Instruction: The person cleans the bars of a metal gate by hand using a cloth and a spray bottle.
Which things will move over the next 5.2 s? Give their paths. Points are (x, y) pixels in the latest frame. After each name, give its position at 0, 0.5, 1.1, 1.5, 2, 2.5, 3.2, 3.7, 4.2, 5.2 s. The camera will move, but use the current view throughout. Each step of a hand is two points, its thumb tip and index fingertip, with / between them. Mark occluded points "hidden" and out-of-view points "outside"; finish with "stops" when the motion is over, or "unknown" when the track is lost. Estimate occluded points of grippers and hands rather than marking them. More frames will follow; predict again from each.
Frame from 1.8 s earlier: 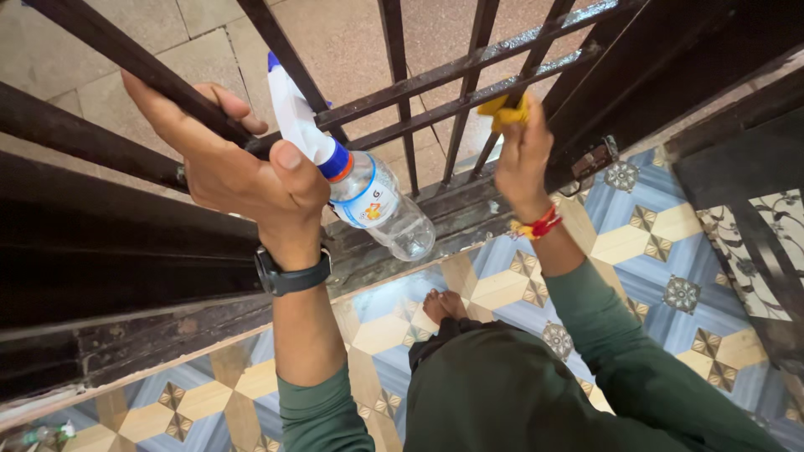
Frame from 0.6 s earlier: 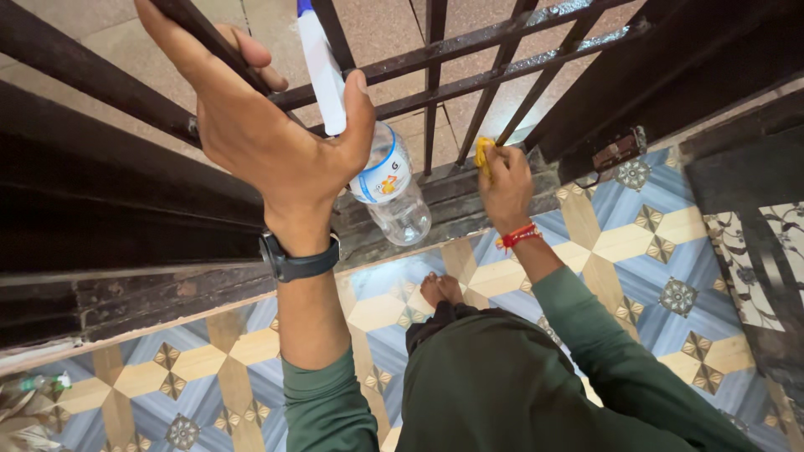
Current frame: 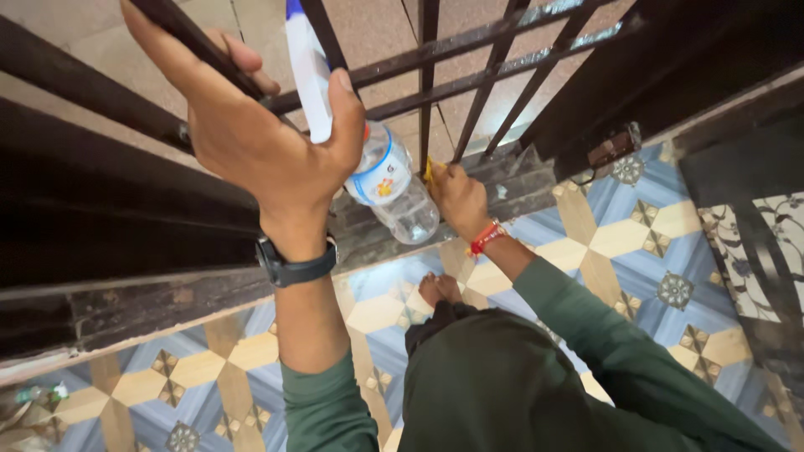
yellow cloth: (432, 173) (435, 181) (415, 196) (417, 187) (430, 175) (446, 160) (464, 127) (482, 117) (480, 121) (478, 130)
left hand: (321, 85)/(127, 38) (314, 105)/(128, 57) (359, 119)/(152, 46) (378, 106)/(146, 55) (387, 86)/(201, 40) (394, 96)/(190, 26) (383, 86)/(161, 7) (379, 92)/(148, 22) (437, 99)/outside (435, 94)/(453, 4)
right hand: (431, 182)/(433, 165) (436, 192)/(435, 170) (416, 211)/(415, 192) (420, 200)/(418, 180) (407, 228)/(404, 218) (441, 162)/(442, 154) (470, 131)/(472, 107) (481, 118)/(484, 105) (444, 140)/(450, 141) (460, 126)/(459, 138)

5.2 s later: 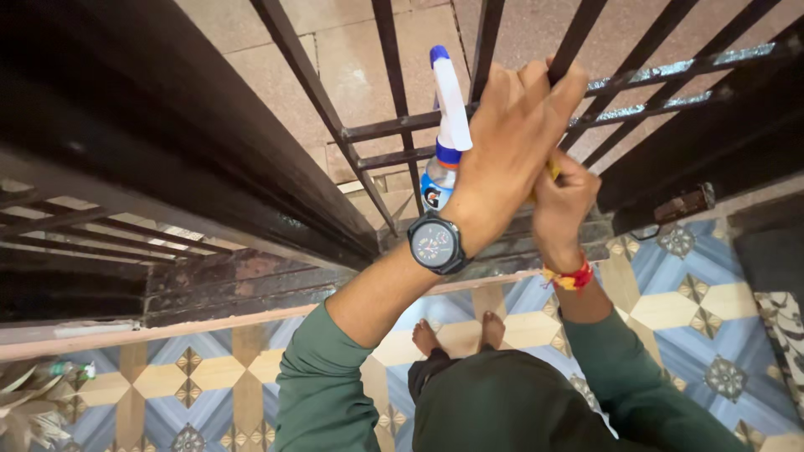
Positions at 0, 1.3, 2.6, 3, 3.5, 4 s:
yellow cloth: (551, 169) hidden hidden hidden (517, 186) (531, 170)
right hand: (536, 163)/(533, 174) (503, 172)/(509, 170) (477, 204)/(493, 180) (487, 187)/(502, 169) (493, 176)/(503, 162) (502, 157)/(513, 142)

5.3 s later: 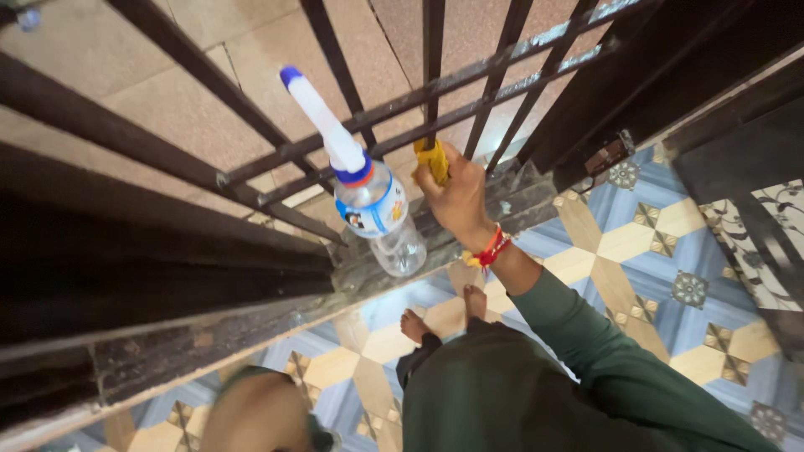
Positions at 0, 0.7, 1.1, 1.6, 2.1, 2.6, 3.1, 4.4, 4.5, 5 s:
yellow cloth: (432, 159) (447, 154) (428, 139) (441, 160) (445, 164) (448, 167) (442, 146) (476, 179) (497, 156) (465, 173)
left hand: (422, 241)/(367, 172) (411, 211)/(368, 157) (412, 241)/(376, 200) (397, 212)/(368, 178) (446, 84)/(422, 30) (419, 123)/(367, 48) (391, 120)/(373, 64) (499, 53)/(453, 18) (493, 54)/(444, 29) (479, 54)/(429, 43)
right hand: (421, 160)/(423, 146) (436, 156)/(438, 140) (422, 145)/(417, 131) (430, 160)/(430, 150) (420, 179)/(433, 147) (427, 170)/(429, 142) (432, 149)/(433, 145) (474, 177)/(473, 152) (491, 166)/(494, 138) (459, 169)/(453, 157)

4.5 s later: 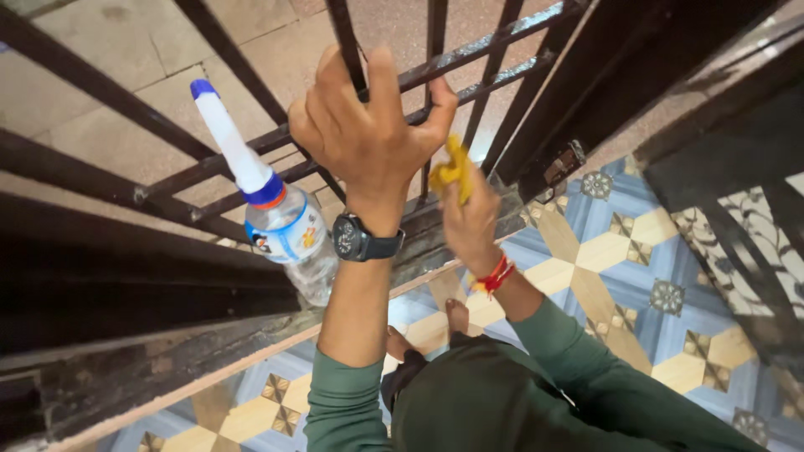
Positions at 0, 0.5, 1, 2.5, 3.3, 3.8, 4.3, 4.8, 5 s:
yellow cloth: (454, 169) (427, 187) (429, 163) (428, 176) (448, 109) (435, 142) (423, 192) (528, 120) (495, 89)
left hand: (430, 70)/(377, 45) (417, 69)/(366, 59) (420, 69)/(369, 54) (422, 65)/(367, 44) (422, 70)/(370, 54) (421, 70)/(370, 52) (419, 74)/(370, 57) stops
right hand: (447, 180)/(450, 152) (421, 183)/(415, 172) (420, 178)/(415, 154) (409, 191)/(417, 186) (421, 143)/(414, 118) (402, 164)/(408, 153) (407, 203)/(414, 199) (528, 124)/(515, 104) (476, 94)/(458, 80)

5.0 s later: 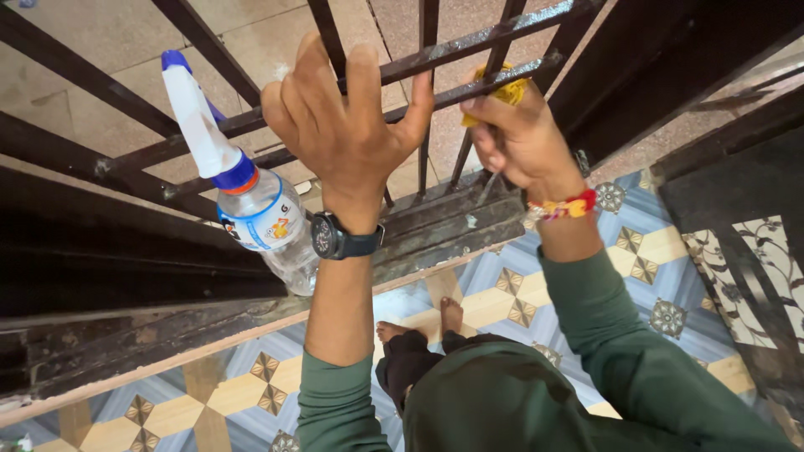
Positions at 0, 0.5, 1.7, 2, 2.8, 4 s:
yellow cloth: (500, 92) (479, 138) (457, 181) (479, 140) (464, 159) (490, 152)
left hand: (413, 70)/(362, 52) (415, 63)/(359, 44) (409, 65)/(349, 43) (411, 64)/(355, 43) (381, 65)/(349, 40) (384, 63)/(358, 45)
right hand: (479, 95)/(462, 79) (457, 155)/(460, 146) (449, 184)/(459, 162) (464, 149)/(470, 132) (458, 166)/(468, 148) (467, 155)/(468, 148)

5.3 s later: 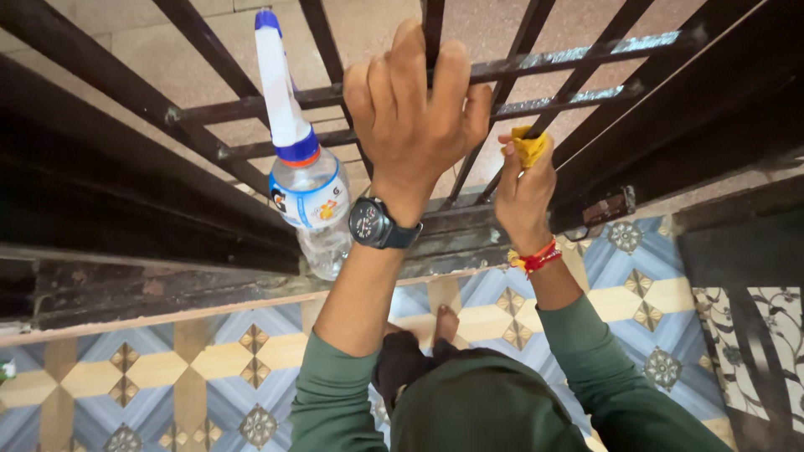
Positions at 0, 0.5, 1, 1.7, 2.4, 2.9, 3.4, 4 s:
yellow cloth: (529, 146) (549, 124) (563, 118) (550, 130) (519, 158) (537, 132) (551, 111) (542, 109)
left hand: (460, 71)/(447, 43) (459, 74)/(442, 35) (459, 71)/(448, 52) (454, 75)/(447, 46) (449, 74)/(440, 42) (451, 80)/(440, 46) (440, 72)/(435, 38) (429, 71)/(429, 42)
right hand: (513, 144)/(518, 137) (530, 104)/(529, 113) (537, 98)/(535, 112) (508, 132)/(507, 132) (493, 150)/(489, 168) (512, 124)/(513, 129) (507, 120)/(527, 115) (521, 79)/(524, 104)

